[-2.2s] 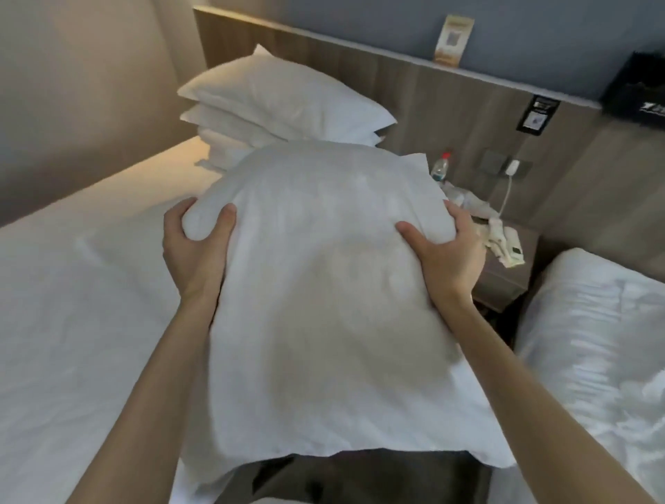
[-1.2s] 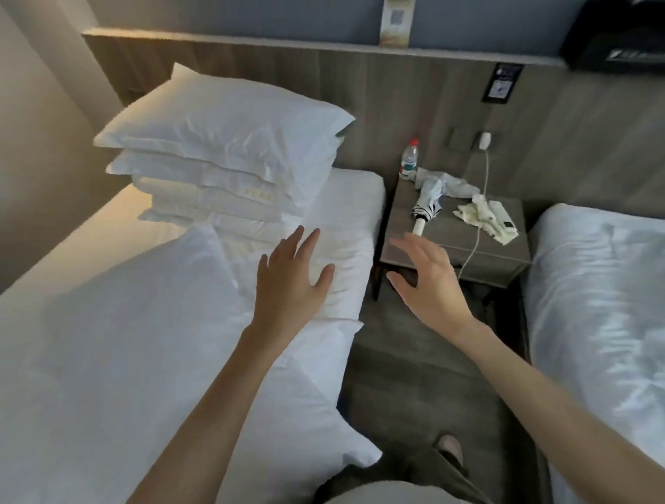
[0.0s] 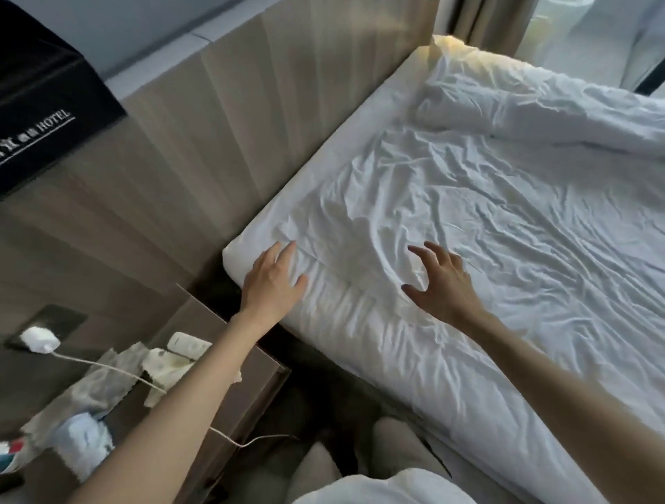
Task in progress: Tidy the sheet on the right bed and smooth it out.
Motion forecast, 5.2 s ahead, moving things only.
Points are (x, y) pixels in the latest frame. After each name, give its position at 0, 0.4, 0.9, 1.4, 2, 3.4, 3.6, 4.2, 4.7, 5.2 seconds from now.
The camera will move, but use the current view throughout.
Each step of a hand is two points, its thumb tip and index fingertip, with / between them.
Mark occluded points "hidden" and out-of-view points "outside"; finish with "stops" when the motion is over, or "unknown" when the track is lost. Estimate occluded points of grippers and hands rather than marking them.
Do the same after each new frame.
wrinkled white bed sheet: (540, 229) (540, 229) (456, 224) (455, 208) (487, 194) (396, 214) (391, 212) (380, 195) (381, 211) (375, 205)
left hand: (306, 272)/(290, 240) (305, 223)/(303, 189) (325, 229)/(350, 197) (334, 207)/(345, 205) (308, 194)/(320, 197) (302, 220)/(288, 207) (315, 217)/(290, 208) (284, 192)/(280, 192) (330, 256)/(335, 240) (297, 231)/(292, 214)
right hand: (403, 287)/(412, 245) (385, 251)/(398, 213) (378, 254)/(391, 226) (400, 235)/(395, 223) (399, 219)/(400, 213) (351, 244)/(356, 222) (353, 247)/(361, 225) (345, 242)/(352, 222) (368, 249)/(373, 234) (343, 256)/(355, 241)

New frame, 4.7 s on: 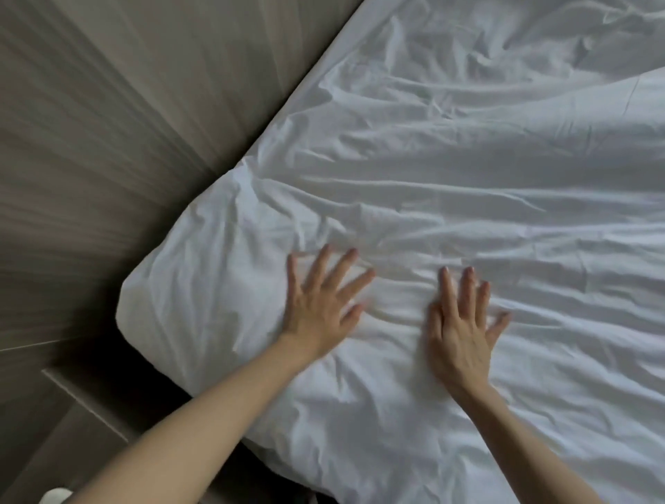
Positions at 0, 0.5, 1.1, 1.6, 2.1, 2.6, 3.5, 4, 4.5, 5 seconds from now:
wrinkled white bed sheet: (468, 218) (478, 226) outside outside outside outside outside outside outside outside
left hand: (355, 307)/(364, 271) (290, 265)/(276, 225) outside/(373, 462) outside unknown
right hand: (438, 307)/(447, 268) (386, 324)/(409, 282) outside/(466, 494) outside unknown

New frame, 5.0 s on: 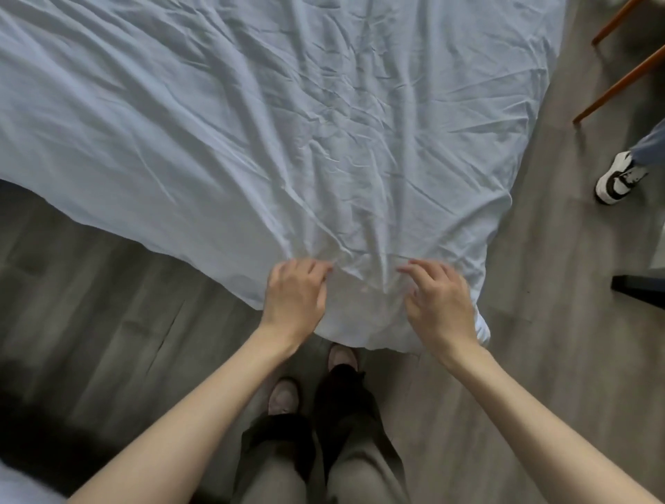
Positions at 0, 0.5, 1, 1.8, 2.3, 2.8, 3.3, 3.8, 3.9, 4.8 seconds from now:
wrinkled white bed sheet: (291, 114) (321, 129) outside stops
left hand: (319, 284)/(327, 271) (366, 267)/(360, 235) (389, 310)/(383, 257) unknown
right hand: (413, 293)/(400, 269) (413, 306)/(438, 262) (480, 335)/(489, 274) unknown

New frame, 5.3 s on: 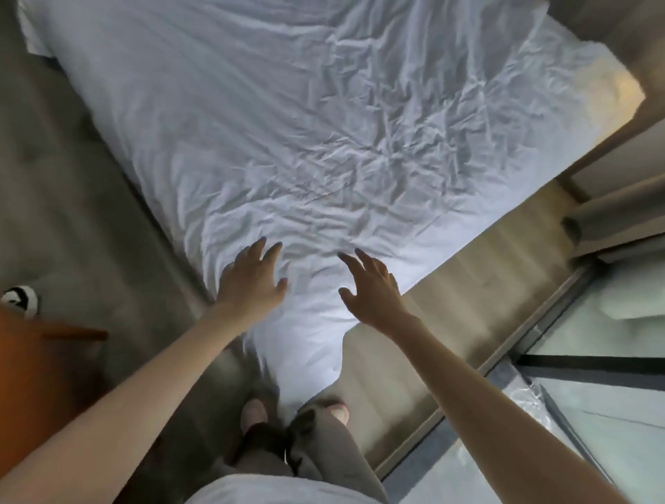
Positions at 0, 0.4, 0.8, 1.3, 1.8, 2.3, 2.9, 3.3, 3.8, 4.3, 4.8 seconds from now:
wrinkled white bed sheet: (322, 104) (322, 104) (311, 247) (315, 249) (317, 252) (310, 241) (305, 231) (311, 209) (298, 86) stops
left hand: (288, 274)/(279, 238) (295, 359)/(275, 310) (285, 367)/(277, 323) (274, 371)/(271, 334) (298, 381)/(271, 356) (285, 364)/(287, 352) (282, 316)/(274, 307) (293, 317)/(287, 293) (387, 225)/(385, 195) (613, 122)/(625, 87) outside
right hand: (342, 287)/(341, 249) (328, 329)/(307, 296) (328, 331)/(312, 303) (315, 321)/(317, 315) (322, 326)/(327, 323) (321, 326)/(328, 327) (315, 298)/(305, 281) (330, 321)/(315, 299) (419, 256)/(422, 215) (640, 155)/(662, 114) outside

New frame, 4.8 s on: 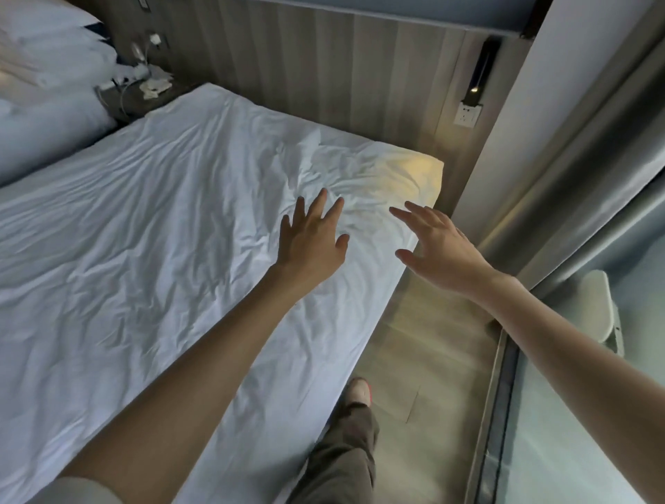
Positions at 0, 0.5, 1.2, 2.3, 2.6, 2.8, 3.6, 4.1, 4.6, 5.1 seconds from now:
wrinkled white bed sheet: (140, 270) (140, 270) (140, 270) (339, 152) (380, 122) (391, 126) (322, 159) (348, 164) (366, 163) (370, 169)
left hand: (345, 232)/(338, 194) (395, 127)/(386, 107) (401, 132)/(383, 125) (383, 167)/(369, 162) (420, 138)/(403, 140) (434, 143)/(418, 143) (364, 173)/(348, 166) (399, 189)/(387, 181) (403, 189)/(387, 183) (405, 192)/(389, 185)
right hand: (396, 248)/(393, 202) (435, 140)/(431, 117) (427, 125)/(412, 115) (398, 159)/(389, 141) (453, 139)/(441, 122) (461, 141)/(450, 130) (381, 157)/(368, 151) (407, 165)/(399, 162) (423, 175)/(428, 164) (429, 183)/(427, 178)

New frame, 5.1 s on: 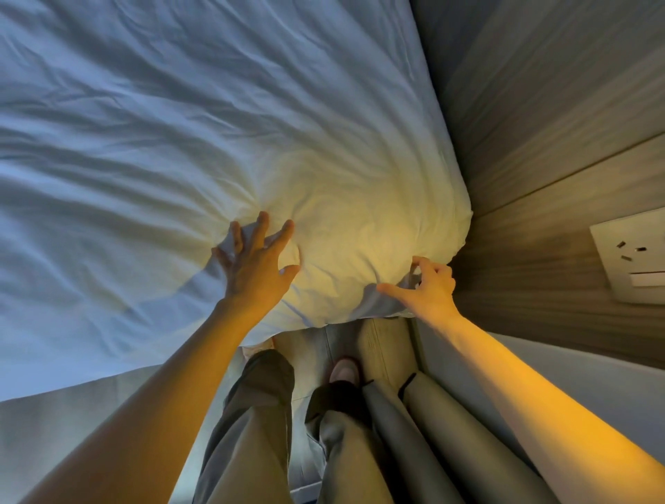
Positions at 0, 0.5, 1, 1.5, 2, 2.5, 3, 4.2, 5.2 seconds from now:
wrinkled white bed sheet: (203, 156) (222, 161) (202, 171) outside outside outside hidden outside outside
left hand: (298, 261)/(287, 217) (301, 269)/(287, 224) (291, 282)/(288, 232) outside/(307, 330) (136, 334)/(134, 265) (4, 183)/(11, 121) (29, 266)/outside outside outside
right hand: (377, 285)/(406, 263) (378, 283)/(438, 252) (385, 292)/(404, 300) (372, 188)/(386, 179) (356, 34)/(346, 26) (135, 184)/outside unknown

